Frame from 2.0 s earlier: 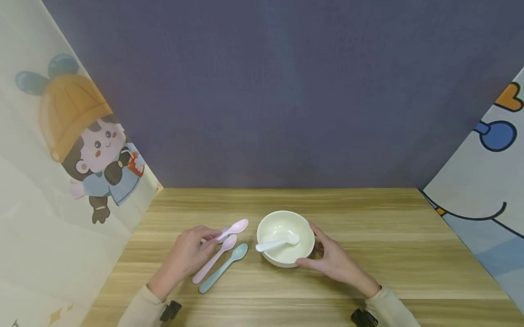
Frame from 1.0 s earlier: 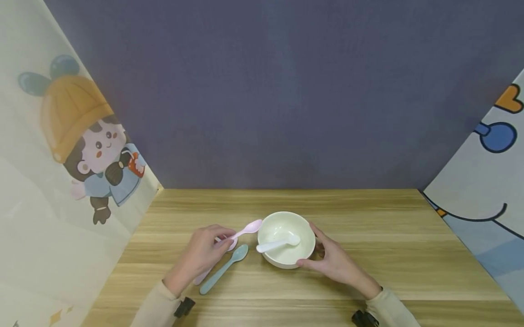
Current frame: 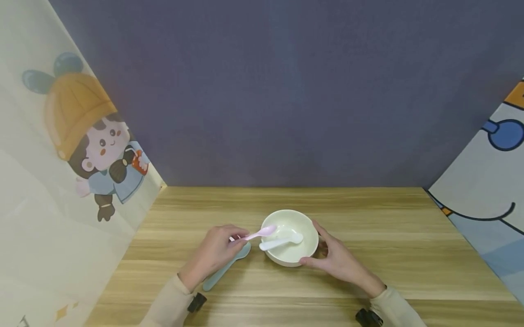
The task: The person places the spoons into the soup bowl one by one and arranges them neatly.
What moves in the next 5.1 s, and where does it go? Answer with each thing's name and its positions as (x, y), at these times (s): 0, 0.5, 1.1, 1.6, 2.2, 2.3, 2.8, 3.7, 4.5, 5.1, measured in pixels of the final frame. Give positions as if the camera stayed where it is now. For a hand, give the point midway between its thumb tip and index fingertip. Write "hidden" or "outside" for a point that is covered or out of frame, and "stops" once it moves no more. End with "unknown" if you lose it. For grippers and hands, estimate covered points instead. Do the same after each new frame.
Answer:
pink plastic spoon: (254, 236) (258, 234) (265, 237) (270, 239) (275, 239) (276, 239) (282, 237) stops
left hand: (249, 241) (253, 241) (260, 242) (264, 244) (271, 242) (272, 241) (278, 239) (283, 239) (282, 237) (268, 235)

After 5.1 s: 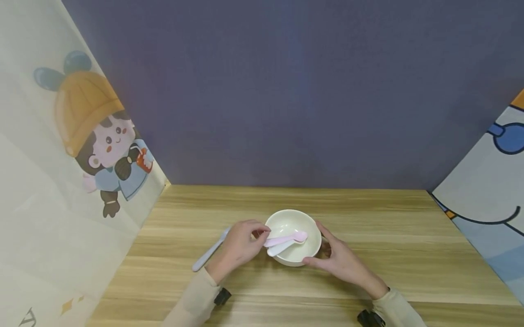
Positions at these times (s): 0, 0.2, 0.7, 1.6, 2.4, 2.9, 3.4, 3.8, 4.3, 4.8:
left hand: (271, 235) (262, 236) (248, 238) (228, 241) (218, 247) stops

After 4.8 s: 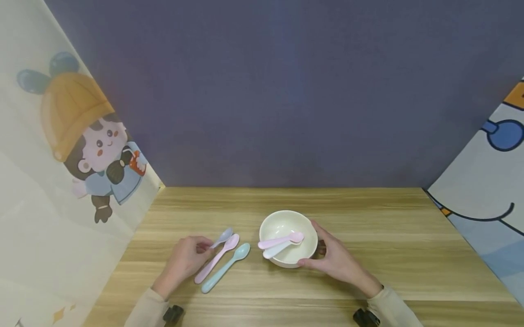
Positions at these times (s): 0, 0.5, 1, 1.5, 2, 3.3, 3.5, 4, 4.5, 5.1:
lavender-gray plastic spoon: (213, 245) (215, 245) (217, 243) (219, 242) (221, 241) (229, 240) (231, 239) (233, 238) (237, 237) (242, 235)
left hand: (213, 251) (215, 250) (216, 248) (219, 247) (220, 248) (229, 247) (230, 246) (231, 243) (236, 242) (240, 241)

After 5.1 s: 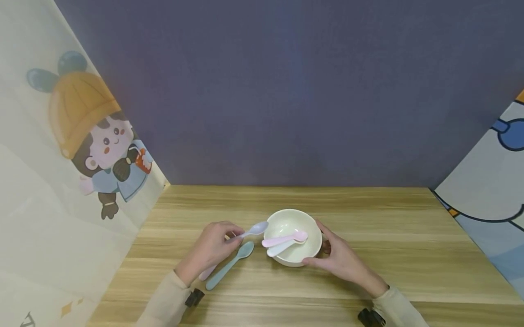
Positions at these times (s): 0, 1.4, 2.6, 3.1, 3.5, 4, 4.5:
lavender-gray plastic spoon: (246, 233) (262, 231) (271, 229) (274, 229) (276, 229) (280, 230) (285, 232)
left hand: (244, 239) (261, 235) (271, 234) (273, 234) (276, 234) (281, 234) (285, 235)

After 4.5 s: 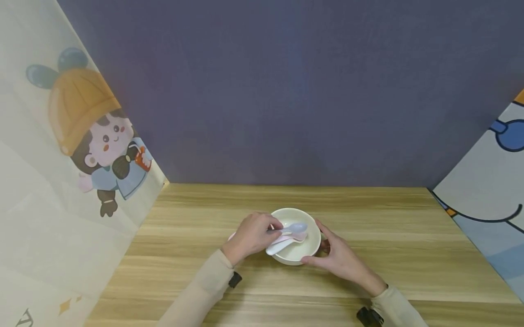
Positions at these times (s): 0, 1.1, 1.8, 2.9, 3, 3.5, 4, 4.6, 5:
left hand: (284, 234) (269, 230) (246, 238) (231, 248) (231, 248) (228, 250) (227, 252) stops

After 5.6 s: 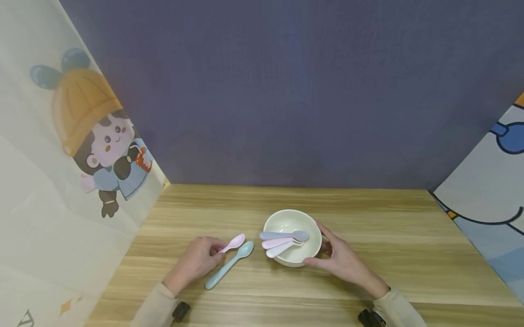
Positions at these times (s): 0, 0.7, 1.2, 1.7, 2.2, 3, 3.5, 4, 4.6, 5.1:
pink plastic spoon: (224, 250) (225, 250) (224, 247) (225, 244) (227, 241) (237, 236) (241, 234) (242, 232) (246, 231) (250, 229)
left hand: (226, 255) (227, 255) (226, 252) (226, 247) (228, 244) (238, 239) (242, 236) (244, 235) (249, 234) (253, 233)

